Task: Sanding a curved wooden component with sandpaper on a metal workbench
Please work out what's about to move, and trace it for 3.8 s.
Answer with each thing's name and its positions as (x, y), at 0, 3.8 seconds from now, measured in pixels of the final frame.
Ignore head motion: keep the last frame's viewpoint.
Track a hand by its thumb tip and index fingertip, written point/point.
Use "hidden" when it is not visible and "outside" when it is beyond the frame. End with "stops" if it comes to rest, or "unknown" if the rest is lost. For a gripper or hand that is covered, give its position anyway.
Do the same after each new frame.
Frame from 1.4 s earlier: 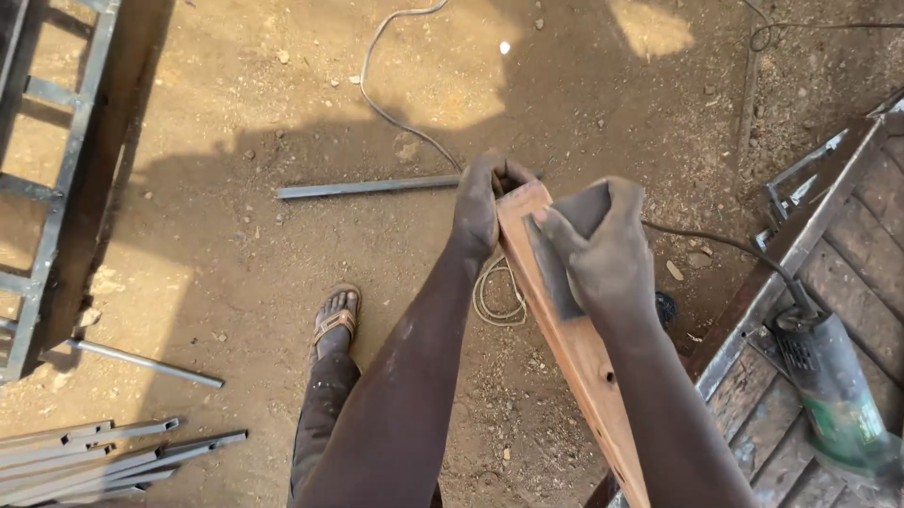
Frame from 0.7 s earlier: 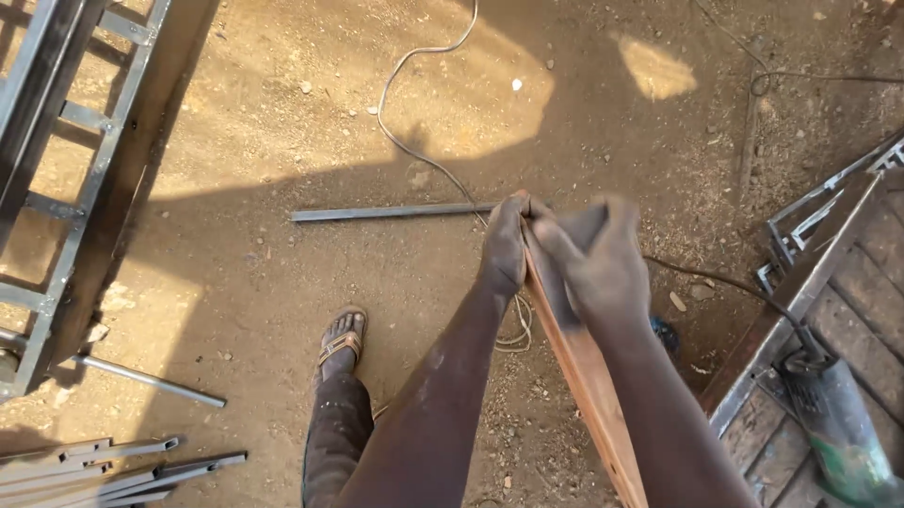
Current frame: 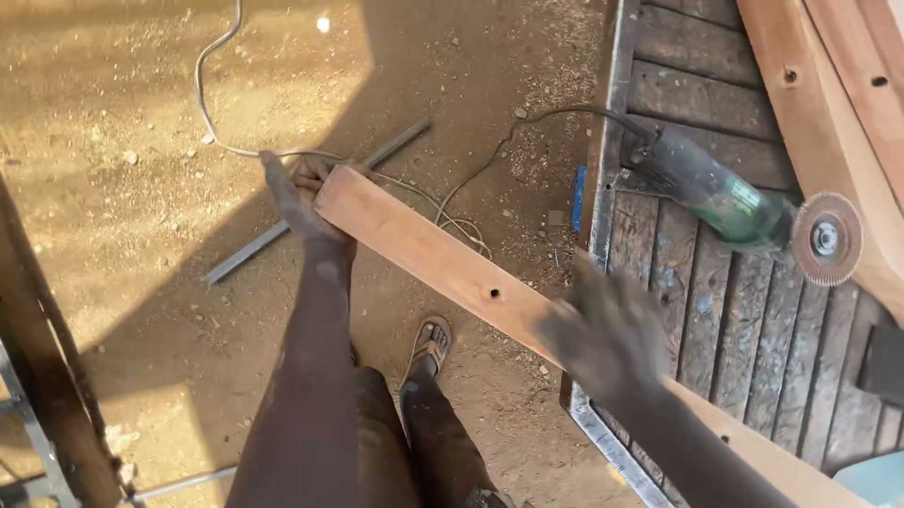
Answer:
long curved wooden piece: (692, 412) outside
right hand: (552, 315)/(582, 261) outside

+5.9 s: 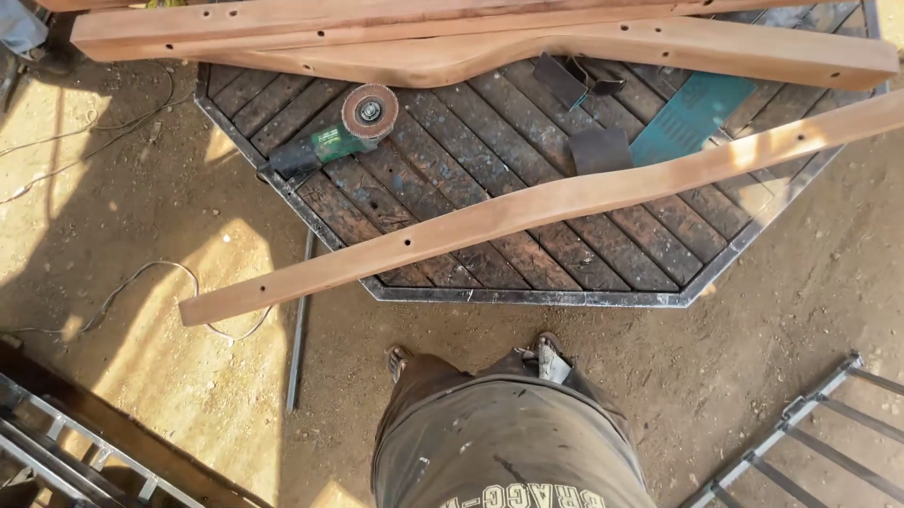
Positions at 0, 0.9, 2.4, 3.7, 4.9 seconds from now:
long curved wooden piece: (558, 200) (572, 198) (570, 203) (590, 193) (570, 203)
folded grey sandpaper piece: (600, 151) (600, 145) (612, 180) (652, 172) (613, 183)
left hand: (357, 477)/(356, 477) (521, 183)/(505, 196) (512, 186)/(501, 202) stops

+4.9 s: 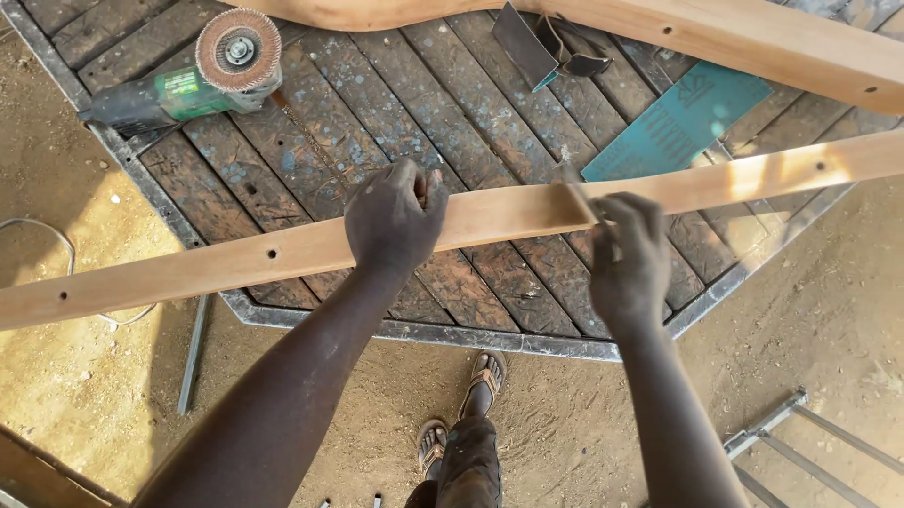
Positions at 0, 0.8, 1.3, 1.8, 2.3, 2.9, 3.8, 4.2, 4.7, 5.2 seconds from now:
folded grey sandpaper piece: (576, 195) (557, 218) (635, 196) (609, 198) (572, 200) (639, 213) (628, 250) (574, 214) (651, 213) (729, 191)
right hand: (605, 231)/(601, 198) (562, 242)/(546, 198) (595, 208)/(600, 185) (580, 226)/(604, 191) (588, 208)/(575, 192) (585, 228)/(589, 205) (585, 245)/(577, 219) (553, 238)/(544, 214) (608, 229)/(615, 198) (718, 213)/(737, 166)

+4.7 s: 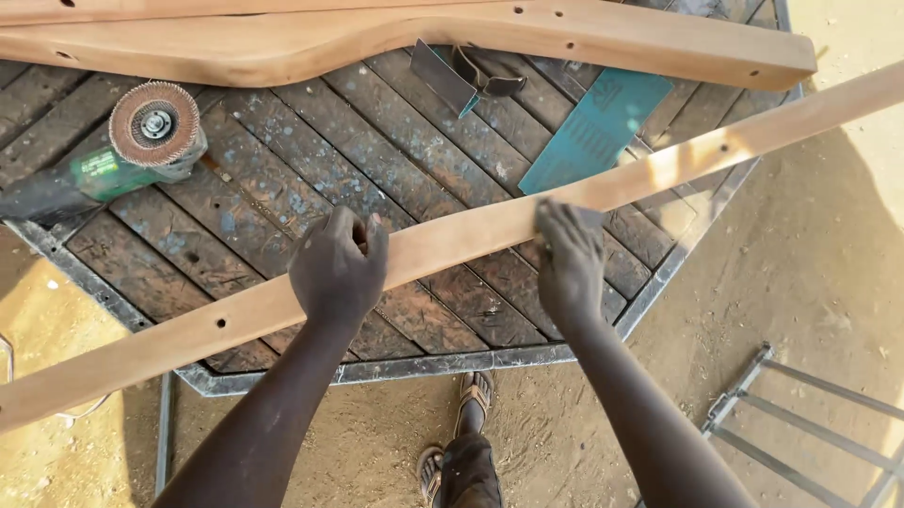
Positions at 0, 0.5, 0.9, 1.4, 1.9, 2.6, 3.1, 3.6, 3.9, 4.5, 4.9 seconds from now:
long curved wooden piece: (466, 236) (471, 236) (477, 237) (441, 248) (448, 245) (453, 244) (448, 241) (446, 240) (441, 246) (449, 248) (461, 243)
folded grey sandpaper piece: (582, 219) (649, 187) (651, 189) (708, 192) (661, 209) (656, 225) (654, 208) (709, 185) (812, 142) (679, 210) (858, 146)
left hand: (373, 223)/(362, 247) (372, 226)/(359, 247) (397, 220)/(388, 232) (529, 237)/(512, 202) (530, 227)/(513, 195) (524, 220)/(521, 188) (525, 220)/(521, 200) (523, 219)/(519, 190) (533, 242)/(514, 192) (538, 235)/(519, 202) (538, 232)/(528, 205)
right hand: (547, 240)/(547, 211) (643, 207)/(651, 163) (647, 206)/(647, 165) (648, 217)/(636, 205) (614, 236)/(601, 225) (621, 245)/(602, 224) (635, 221)/(624, 198) (645, 203)/(629, 182) (739, 174)/(717, 154) (631, 219)/(629, 198) (728, 186)/(716, 179)

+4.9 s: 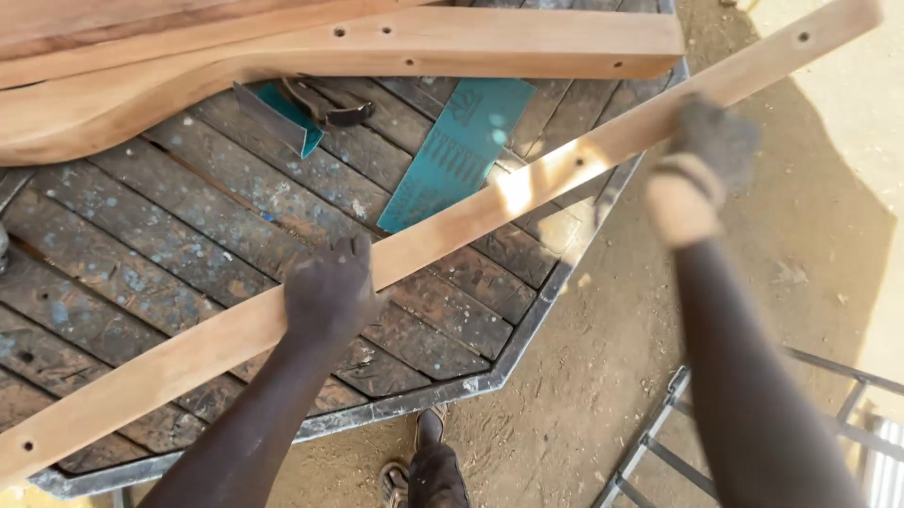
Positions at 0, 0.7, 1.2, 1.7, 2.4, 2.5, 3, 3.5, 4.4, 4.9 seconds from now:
long curved wooden piece: (280, 313) (382, 261) (483, 228) (479, 231) (508, 214) (506, 217) (506, 224) (482, 225) stops
folded grey sandpaper piece: (720, 138) (565, 235) (562, 205) (547, 209) (575, 205) (557, 222) (555, 228) (578, 227) (573, 211) (580, 207)
left hand: (378, 282)/(359, 256) (515, 194)/(487, 195) (589, 142)/(559, 156) (582, 143)/(559, 160) (595, 148)/(562, 157) (594, 153)/(561, 158) (595, 163)/(563, 168) (591, 152)/(575, 174) (599, 156)/(573, 178) (599, 148)/(571, 176)
right hand: (600, 191)/(591, 182) (597, 224)/(625, 217) (587, 176)/(616, 198) (586, 174)/(585, 206) (616, 160)/(622, 197) (594, 178)/(603, 212) (600, 197)/(602, 235) (611, 185)/(617, 220) (610, 185)/(608, 215) (619, 187)/(620, 213)

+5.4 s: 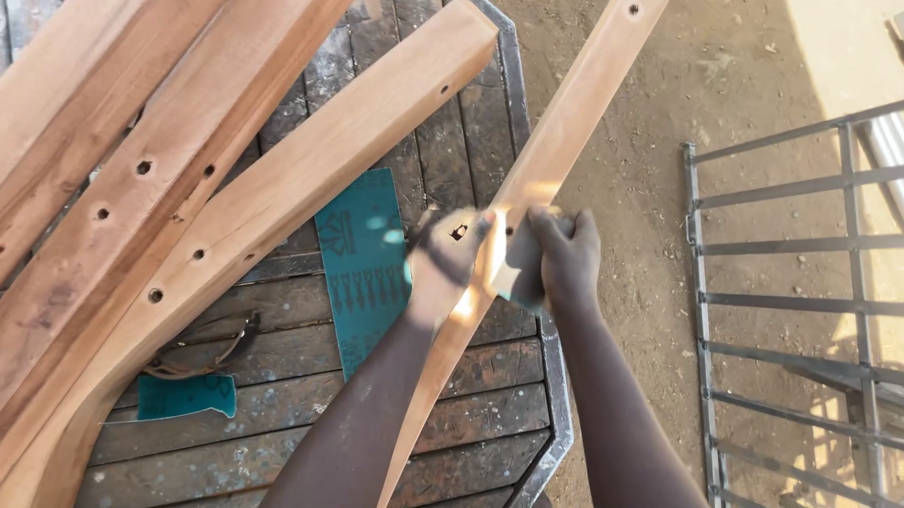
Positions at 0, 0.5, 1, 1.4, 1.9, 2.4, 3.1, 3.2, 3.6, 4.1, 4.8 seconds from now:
long curved wooden piece: (446, 350) (447, 348) (458, 345) (479, 327) (449, 302) (464, 297) (471, 285) (466, 289) (469, 285) (467, 288) (478, 286)
folded grey sandpaper piece: (523, 265) (510, 295) (519, 278) (580, 149) (601, 112) (650, 24) (637, 66) (642, 39) (638, 72) (632, 68) (660, 40)
left hand: (495, 206)/(490, 229) (498, 203)/(491, 236) (489, 208)/(483, 229) (517, 220)/(495, 234) (504, 176)/(494, 205) (508, 186)/(498, 216) (521, 170)/(508, 201) (523, 170)/(509, 202) (526, 165)/(511, 196) (532, 153)/(514, 187) (539, 143)/(518, 179)
right hand: (527, 209)/(549, 230) (528, 228)/(551, 249) (533, 207)/(554, 228) (594, 89)/(611, 112) (616, 50)/(636, 74) outside (672, 4)/(676, 29) outside/(687, 15) (680, 9)/(686, 33) (676, 2)/(682, 25) outside/(705, 9)

